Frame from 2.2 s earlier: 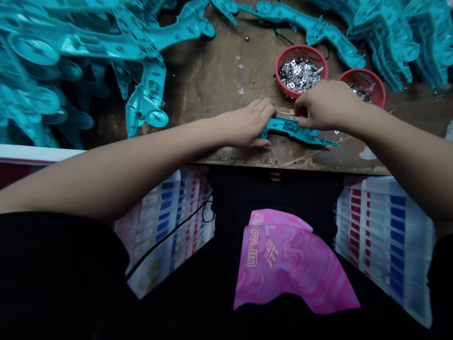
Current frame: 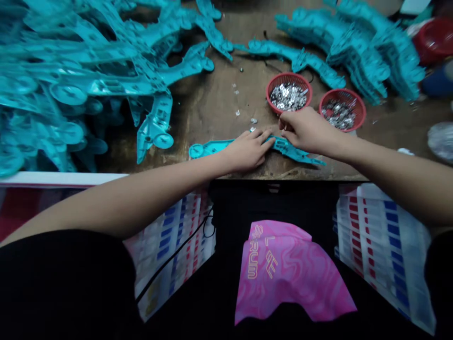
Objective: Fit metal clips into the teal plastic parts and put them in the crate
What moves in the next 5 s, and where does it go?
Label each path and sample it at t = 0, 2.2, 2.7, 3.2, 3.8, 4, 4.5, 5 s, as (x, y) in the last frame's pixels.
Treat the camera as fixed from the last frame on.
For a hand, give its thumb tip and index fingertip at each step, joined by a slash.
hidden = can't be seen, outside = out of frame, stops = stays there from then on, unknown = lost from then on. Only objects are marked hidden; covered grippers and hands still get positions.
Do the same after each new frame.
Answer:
teal plastic part: hidden outside outside (284, 120) (277, 151) (279, 146) (272, 143) (271, 143)
small screwdriver: (280, 130) hidden (293, 124) stops
left hand: (264, 153)/(273, 138) (279, 142)/(301, 146) (251, 94)/(244, 37) (249, 151)/(259, 133) (266, 164)/(278, 154) (267, 169)/(281, 151) (269, 160)/(269, 146) (267, 168)/(282, 142)
right hand: (287, 130)/(281, 129) outside (316, 104)/(325, 110) (334, 112)/(334, 114) (323, 104)/(318, 103) (300, 127)/(299, 127) (297, 131)/(290, 132) (285, 141)/(288, 138)

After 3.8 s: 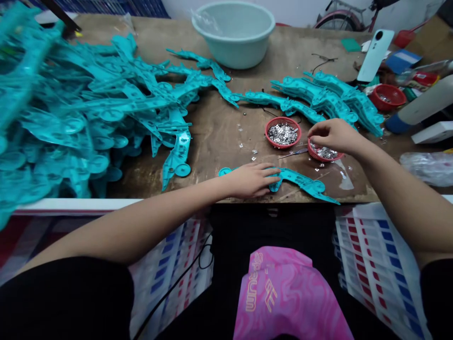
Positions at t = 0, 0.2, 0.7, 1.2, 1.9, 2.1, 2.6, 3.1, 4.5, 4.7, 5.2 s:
teal plastic part: (276, 178) (277, 173) (271, 171) (270, 171) (269, 172) (269, 172) (272, 171) (274, 171) (273, 179) stops
red basket of metal clips: (283, 133) (283, 133) (283, 133) (283, 133) (283, 133) (283, 133) (283, 133) (286, 142) stops
left hand: (266, 190)/(277, 180) (267, 194)/(279, 177) (269, 186)/(269, 174) (267, 193)/(280, 170) (268, 194)/(280, 170) (267, 193)/(281, 169) (266, 191)/(280, 169) (270, 183)/(276, 167) (265, 187)/(276, 179) stops
right hand: (310, 140)/(307, 139) (294, 157)/(293, 157) (291, 161)/(286, 161) (282, 169)/(285, 166) (281, 166)/(281, 168) (281, 167)/(279, 167) (286, 152)/(281, 145) (284, 164)/(277, 147) (281, 170)/(278, 172) (280, 172)/(275, 175) (279, 173)/(275, 178)

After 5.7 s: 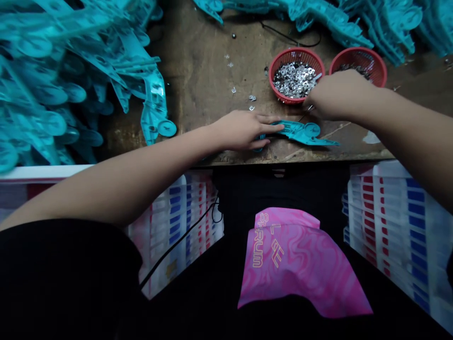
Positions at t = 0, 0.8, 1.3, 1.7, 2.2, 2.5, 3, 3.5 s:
teal plastic part: (275, 129) (265, 141) (271, 129) (279, 129) (279, 132) stops
left hand: (266, 141)/(283, 128) (257, 153)/(270, 143) (266, 141)/(279, 115) (268, 139)/(285, 123) (270, 143)/(284, 127) (271, 144)/(285, 126) (270, 142)/(284, 121) (272, 142)/(283, 128)

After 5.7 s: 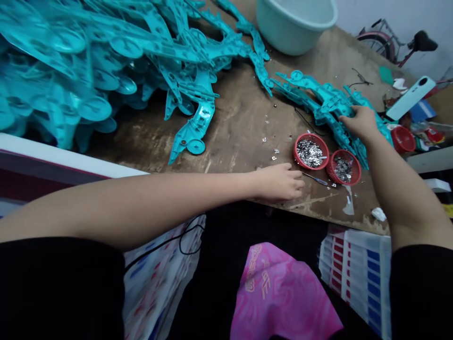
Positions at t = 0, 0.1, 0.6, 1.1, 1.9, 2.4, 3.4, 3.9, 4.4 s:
left hand: (292, 190)/(291, 192) (291, 191)/(291, 193) (290, 183)/(289, 186) (286, 182)/(284, 185) (283, 184)/(281, 186) (282, 184)/(281, 186) (282, 180)/(282, 185) (287, 181)/(286, 187) (285, 200)/(284, 204)

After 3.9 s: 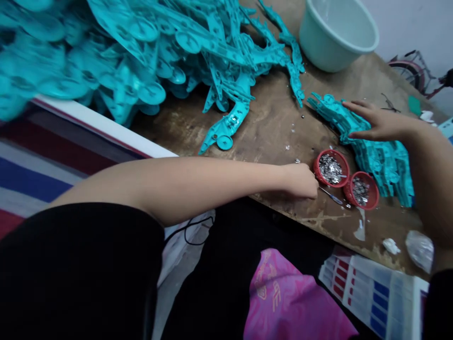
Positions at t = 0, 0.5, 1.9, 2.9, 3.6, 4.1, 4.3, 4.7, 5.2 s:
teal plastic part: (239, 113) (235, 120) (262, 146) stops
left hand: (303, 193)/(301, 199) (297, 212)/(296, 215) (289, 203)/(297, 206) (289, 196)/(299, 196) stops
right hand: (343, 137)/(337, 105) (224, 101)/(236, 88) (345, 185)/(344, 182) (350, 185)/(347, 178) (362, 173)/(371, 148) (346, 183)/(344, 178) (347, 184)/(343, 179) (346, 183)/(347, 182) (346, 183)/(346, 182)

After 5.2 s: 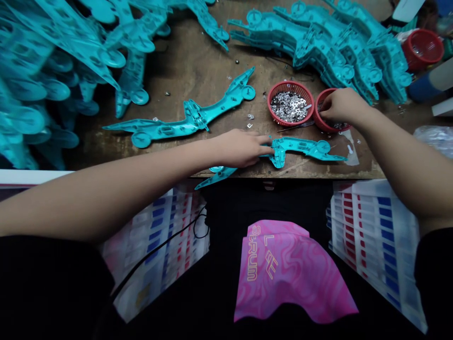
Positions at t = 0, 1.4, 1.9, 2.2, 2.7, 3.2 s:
teal plastic part: (277, 152) (266, 148) stops
left hand: (255, 157)/(272, 155) (263, 157)/(270, 149) (263, 168)/(278, 155) stops
right hand: (322, 113)/(323, 112) (295, 135)/(300, 128) (294, 146)/(297, 141) (298, 135)/(291, 137) (292, 144)/(292, 140) (290, 147)/(294, 142)

